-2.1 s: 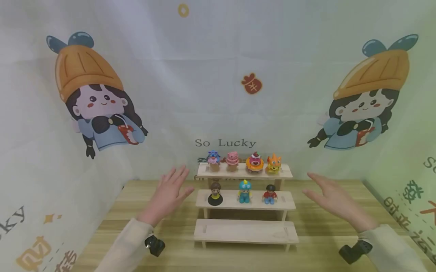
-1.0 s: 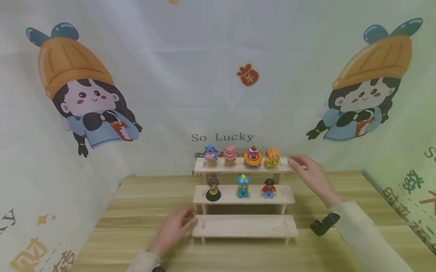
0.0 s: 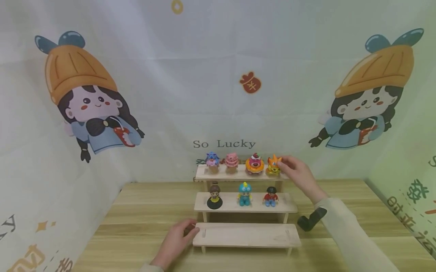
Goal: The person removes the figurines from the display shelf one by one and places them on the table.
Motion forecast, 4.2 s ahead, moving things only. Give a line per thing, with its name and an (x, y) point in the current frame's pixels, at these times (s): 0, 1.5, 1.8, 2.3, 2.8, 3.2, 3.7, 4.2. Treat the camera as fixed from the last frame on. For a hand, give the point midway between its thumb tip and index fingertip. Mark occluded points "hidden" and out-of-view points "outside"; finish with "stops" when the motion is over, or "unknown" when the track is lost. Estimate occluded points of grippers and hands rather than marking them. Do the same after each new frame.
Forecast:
orange spiky creature figurine: (274, 165) (290, 167) (296, 172) (298, 184) (298, 208) (294, 229) (291, 255) (290, 271)
right hand: (268, 159) (282, 160) (287, 164) (290, 176) (291, 197) (287, 216) (284, 240) (282, 254)

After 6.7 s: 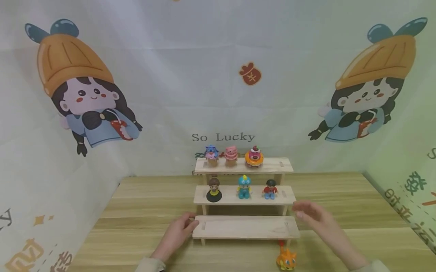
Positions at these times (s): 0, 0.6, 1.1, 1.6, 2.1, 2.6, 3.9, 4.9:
pink bear figurine with orange ring: (254, 157) (254, 157) (254, 157) (254, 157) (254, 157) (254, 158) (258, 163) (261, 182)
right hand: (284, 202) (276, 174) (269, 161) (261, 149) (250, 146) (247, 147) (251, 152) (253, 171)

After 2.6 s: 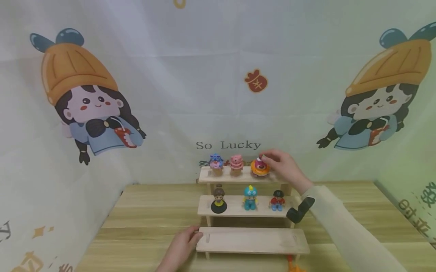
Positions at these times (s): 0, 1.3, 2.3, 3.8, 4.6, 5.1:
pink bear figurine with orange ring: (260, 167) (265, 172) (269, 193) (271, 267) (269, 271) (269, 271)
right hand: (252, 155) (257, 160) (259, 181) (260, 248) (257, 253) (259, 253)

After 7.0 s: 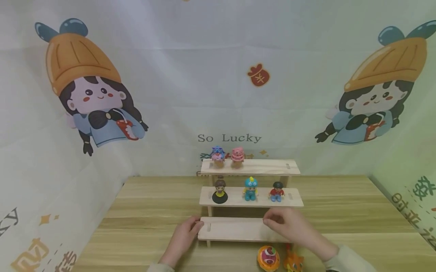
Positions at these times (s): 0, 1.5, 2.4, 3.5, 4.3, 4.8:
right hand: (254, 216) (251, 178) (243, 155) (232, 148) (233, 148) (236, 148)

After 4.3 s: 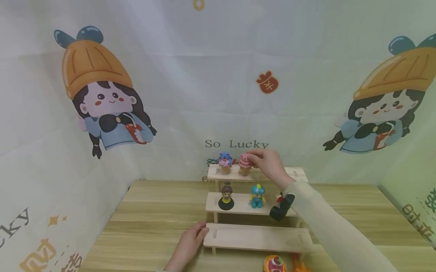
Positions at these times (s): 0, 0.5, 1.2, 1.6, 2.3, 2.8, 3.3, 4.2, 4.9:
pink ice cream cone figurine: (245, 162) (249, 164) (258, 165) (263, 165) (269, 172) (270, 185) (264, 205) (252, 250) (248, 260)
right hand: (239, 153) (243, 153) (251, 154) (257, 154) (262, 162) (262, 174) (257, 193) (244, 236) (239, 246)

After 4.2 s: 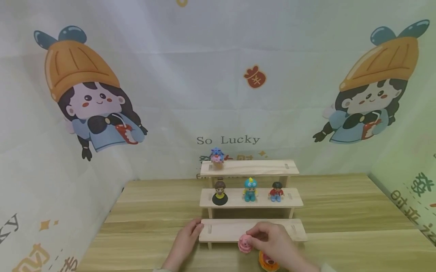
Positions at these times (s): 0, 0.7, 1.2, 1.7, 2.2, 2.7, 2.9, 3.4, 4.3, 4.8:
pink ice cream cone figurine: (245, 243) (243, 253) (243, 254) stops
right hand: (238, 230) (234, 240) (235, 241) (237, 242) (238, 239) (238, 226) (236, 220) (227, 200) (219, 158) (217, 149)

